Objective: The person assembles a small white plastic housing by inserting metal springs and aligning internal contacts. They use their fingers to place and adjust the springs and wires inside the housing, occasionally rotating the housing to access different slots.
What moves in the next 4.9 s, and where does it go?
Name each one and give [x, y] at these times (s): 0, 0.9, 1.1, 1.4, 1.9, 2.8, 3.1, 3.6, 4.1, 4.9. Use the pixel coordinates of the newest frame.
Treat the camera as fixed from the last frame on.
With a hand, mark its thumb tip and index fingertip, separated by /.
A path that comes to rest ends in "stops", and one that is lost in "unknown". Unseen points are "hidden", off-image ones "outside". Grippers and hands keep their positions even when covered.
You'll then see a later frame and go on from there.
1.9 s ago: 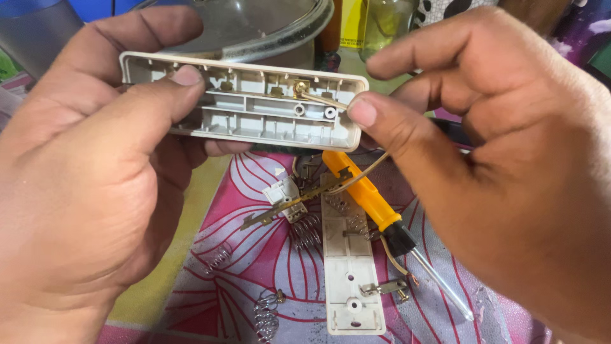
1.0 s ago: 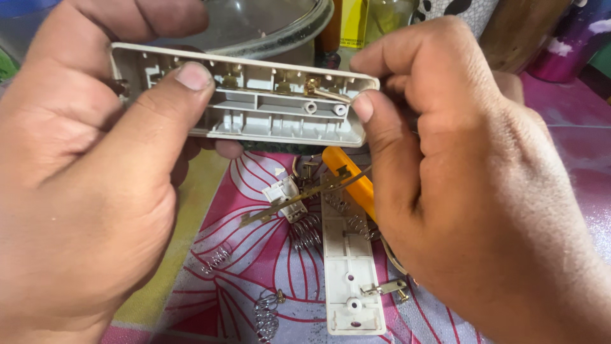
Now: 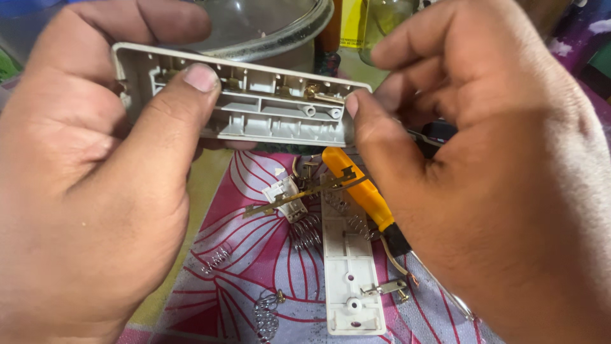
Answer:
white plastic socket housing: [243, 97] [250, 102] [248, 104] [257, 108] [252, 121] [230, 131] [232, 136] [243, 139] [269, 149] [274, 159]
beige wire: [361, 180] [367, 176] [363, 184] [366, 190] [332, 105] [322, 135] [320, 139] [325, 131] [337, 115] [331, 137]
long brass contact strip: [298, 196] [296, 195] [286, 197] [288, 200] [291, 201] [283, 186] [282, 187] [277, 184] [290, 182] [292, 191]
left hand: [201, 71]/[196, 30] [193, 78]/[199, 51] [196, 76]/[201, 41] [210, 86]/[213, 47] [274, 110]/[195, 49] [248, 127]/[204, 80] [246, 134]/[225, 109] [245, 129]/[240, 122] [249, 133]/[259, 141] [275, 157]/[285, 145]
right hand: [362, 94]/[394, 57] [368, 107]/[363, 91] [367, 107]/[366, 90] [366, 111]/[369, 78] [356, 106]/[366, 76] [339, 165]/[320, 99] [335, 155]/[313, 110] [342, 142]/[317, 108] [351, 127]/[329, 105] [343, 152]/[332, 119]

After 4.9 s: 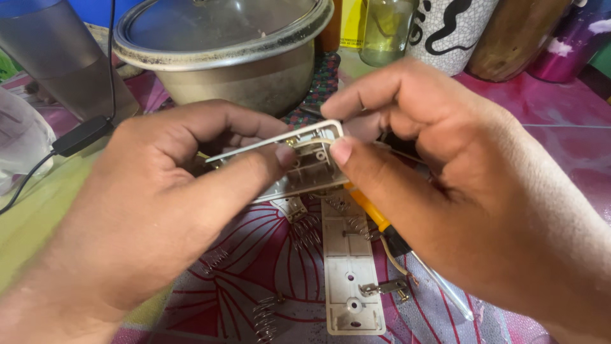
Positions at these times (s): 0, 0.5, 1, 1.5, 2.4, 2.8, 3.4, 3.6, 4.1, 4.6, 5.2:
white plastic socket housing: [272, 164] [273, 170] [265, 149] [260, 145] [254, 139] [252, 137] [259, 141] [267, 147] [282, 152] stops
small metal coil spring: [307, 229] [307, 229] [307, 229] [307, 229] hidden hidden [343, 118] [342, 114] [326, 119] [324, 118] [327, 127]
beige wire: [329, 142] [332, 168] [313, 186] [317, 170] [303, 172] [306, 163] [340, 182] [348, 190] [360, 197] stops
long brass contact strip: [290, 196] [291, 201] [274, 192] [270, 188] [300, 202] stops
left hand: [272, 162]/[283, 149] [282, 163]/[272, 148] [260, 139]/[252, 124] [255, 134]/[242, 117] [249, 126]/[237, 110] [248, 124]/[238, 108] [255, 133]/[247, 119] [267, 139]/[254, 119] [280, 145]/[268, 118] [286, 148]/[271, 123] [283, 149]/[271, 130]
right hand: [342, 158]/[331, 124] [345, 183]/[348, 125] [321, 209]/[321, 176] [331, 193]/[339, 163] [340, 283]/[328, 268] [330, 278]/[324, 255] [352, 133]/[355, 118] [351, 127]/[354, 118] [345, 126]/[348, 108] [336, 126]/[344, 109] [338, 150]/[336, 101]

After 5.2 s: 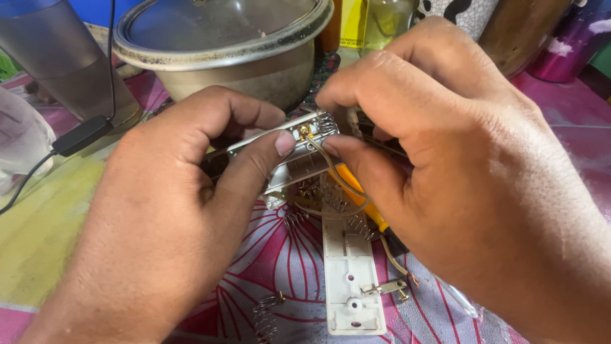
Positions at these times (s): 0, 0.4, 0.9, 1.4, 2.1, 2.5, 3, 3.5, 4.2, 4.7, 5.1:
small metal coil spring: [327, 124] [325, 129] hidden hidden [318, 138] hidden hidden hidden hidden hidden hidden
beige wire: [363, 198] [363, 198] [359, 193] [358, 189] [364, 200] [361, 200] [357, 198] [354, 195] [337, 179] [324, 167] [329, 176]
left hand: [282, 147]/[271, 128] [281, 148]/[272, 131] [277, 144]/[268, 130] [277, 139]/[266, 128] [281, 150]/[268, 129] [279, 150]/[266, 126] [278, 149]/[265, 127] [275, 144]/[267, 126] [268, 136]/[263, 122] stops
right hand: [338, 148]/[336, 98] [337, 144]/[330, 110] [351, 136]/[326, 117] [349, 145]/[321, 115] [340, 143]/[337, 127] [344, 159]/[335, 138] [347, 163]/[332, 136] [350, 157]/[335, 133] [333, 160]/[326, 129] [331, 164]/[328, 136] [329, 167]/[322, 143]

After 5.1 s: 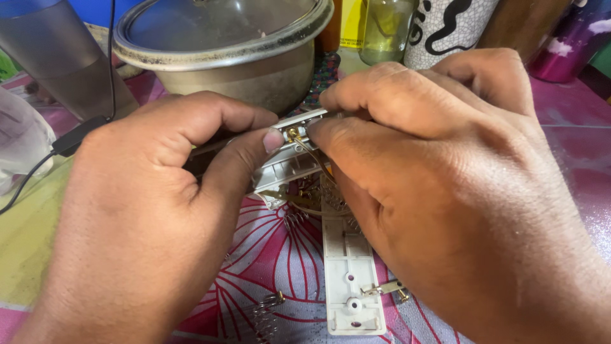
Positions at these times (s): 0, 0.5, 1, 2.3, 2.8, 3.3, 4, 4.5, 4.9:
white plastic socket housing: [273, 153] [274, 150] [279, 149] [297, 146] [290, 148] [275, 156] [277, 157] [279, 163] [271, 166]
small metal coil spring: hidden hidden [322, 126] [341, 130] [327, 120] [310, 125] [314, 127] [322, 138] [322, 148]
beige wire: [329, 176] [331, 177] [362, 199] [375, 203] [378, 188] [363, 184] [366, 185] [369, 201] [365, 208]
left hand: [269, 140]/[264, 126] [272, 135]/[263, 121] [274, 142]/[265, 119] [292, 146]/[282, 113] [280, 137]/[283, 122] [260, 140]/[264, 142] [254, 141]/[271, 141] [242, 148]/[272, 131] [201, 93]/[254, 101]
right hand: [330, 168]/[323, 143] [333, 162]/[323, 133] [334, 155]/[348, 93] [360, 135]/[328, 127] [357, 128]/[330, 121] [339, 135]/[323, 132] [349, 132]/[328, 126] [352, 144]/[332, 127] [354, 167]/[331, 139]

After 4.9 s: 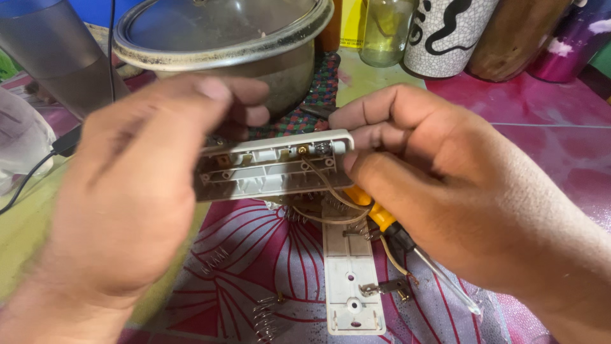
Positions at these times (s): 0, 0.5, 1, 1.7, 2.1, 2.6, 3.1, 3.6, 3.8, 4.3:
white plastic socket housing: [272, 166] [263, 162] [274, 157] [281, 149] [285, 145] [291, 141] [290, 140] [295, 140] [298, 137] [301, 138]
small metal coil spring: [323, 148] [321, 149] [326, 136] [335, 128] [338, 124] [347, 129] [351, 135] [352, 135] hidden hidden
beige wire: [366, 208] [364, 207] [365, 204] [362, 205] [366, 201] [375, 203] [376, 204] [379, 206] [382, 204] [386, 204]
left hand: [203, 94]/[256, 102] [137, 50]/[217, 67] [198, 71]/[226, 59] [262, 141]/[284, 117] [263, 135]/[290, 98] [267, 146]/[292, 90] [268, 152]/[295, 81] [274, 151]/[298, 81] [282, 149]/[302, 77] [283, 152]/[307, 77]
right hand: [355, 167]/[332, 139] [357, 170]/[336, 138] [359, 147]/[337, 125] [369, 133]/[345, 115] [369, 136]/[342, 103] [362, 146]/[340, 119] [362, 147]/[337, 119] [361, 142]/[340, 118] [368, 134]/[343, 115] [375, 129]/[347, 110]

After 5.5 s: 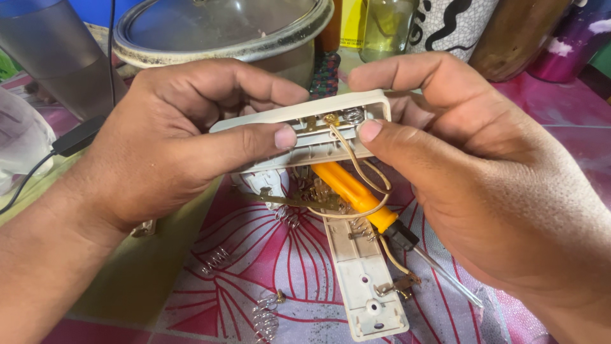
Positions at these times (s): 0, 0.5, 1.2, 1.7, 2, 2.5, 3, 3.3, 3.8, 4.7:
white plastic socket housing: [300, 133] [299, 130] [299, 134] [300, 135] [302, 135] [287, 128] [284, 130] [284, 135] [285, 140] [279, 166]
small metal coil spring: [354, 116] [358, 120] [357, 117] [360, 117] [362, 118] [344, 106] [342, 105] [341, 108] [337, 112] [302, 136]
beige wire: [387, 192] [387, 193] [388, 193] [389, 194] [389, 195] [373, 198] [392, 182] [395, 179] [395, 175] [374, 142]
long brass contact strip: [294, 202] [294, 202] [294, 202] [294, 202] [294, 202] [287, 197] [299, 206] [307, 207] [307, 207] [286, 203]
left hand: [280, 137]/[297, 103] [278, 151]/[297, 94] [280, 146]/[297, 97] [283, 146]/[299, 98] [286, 149]/[303, 97] [272, 131]/[285, 83] [264, 131]/[287, 97] [264, 135]/[290, 102] [263, 144]/[287, 111] [289, 157]/[311, 148]
right hand: [375, 128]/[350, 87] [374, 126]/[351, 86] [373, 132]/[354, 93] [377, 130]/[355, 94] [378, 130]/[356, 97] [344, 140]/[373, 88] [366, 128]/[374, 88] [368, 123]/[366, 96] [364, 125]/[359, 101] [321, 141]/[328, 126]

